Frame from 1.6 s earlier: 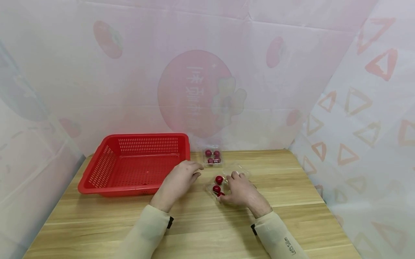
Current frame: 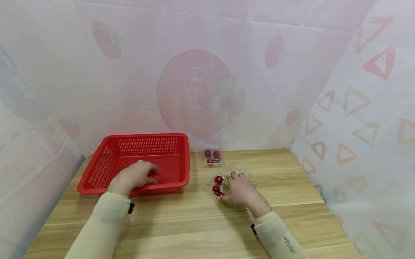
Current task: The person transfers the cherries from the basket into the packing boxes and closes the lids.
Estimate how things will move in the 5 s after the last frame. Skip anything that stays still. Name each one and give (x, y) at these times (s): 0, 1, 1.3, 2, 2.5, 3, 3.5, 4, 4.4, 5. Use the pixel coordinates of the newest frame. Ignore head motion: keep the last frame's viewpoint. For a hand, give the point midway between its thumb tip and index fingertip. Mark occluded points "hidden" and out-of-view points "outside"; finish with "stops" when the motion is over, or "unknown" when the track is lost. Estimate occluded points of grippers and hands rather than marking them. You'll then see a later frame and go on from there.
dark red cherry: hidden hidden (147, 173) (159, 171) (168, 170) (174, 168) (183, 167) (194, 169) (204, 172) (214, 179)
left hand: (153, 179) (145, 183) (147, 180) (160, 176) (168, 176) (174, 173) (184, 170) (194, 173) (204, 176) (212, 182)

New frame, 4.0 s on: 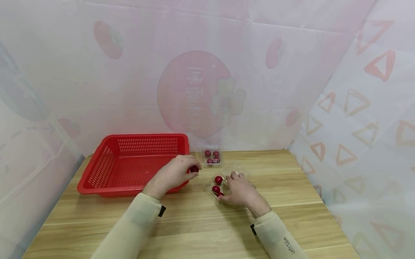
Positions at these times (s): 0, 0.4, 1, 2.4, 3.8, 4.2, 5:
clear plastic clamshell box: (220, 187) (220, 187) (221, 187) (222, 187) (226, 194) stops
dark red cherry: (194, 169) (204, 172) (214, 179) (221, 180) (220, 188) stops
left hand: (194, 173) (204, 177) (212, 182) (213, 189) (209, 202) stops
right hand: (217, 188) (217, 188) (217, 188) (218, 188) (234, 167) (237, 167) (238, 161)

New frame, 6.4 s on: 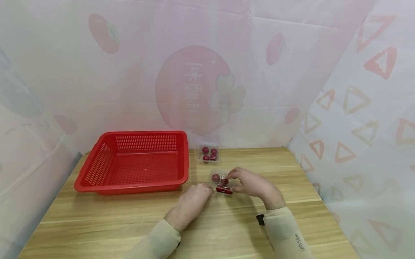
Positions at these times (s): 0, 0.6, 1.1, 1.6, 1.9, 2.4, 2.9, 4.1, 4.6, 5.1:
left hand: (204, 195) (203, 186) (207, 181) (207, 176) (207, 176) (206, 177) (205, 177) (206, 177) (205, 179) (203, 179)

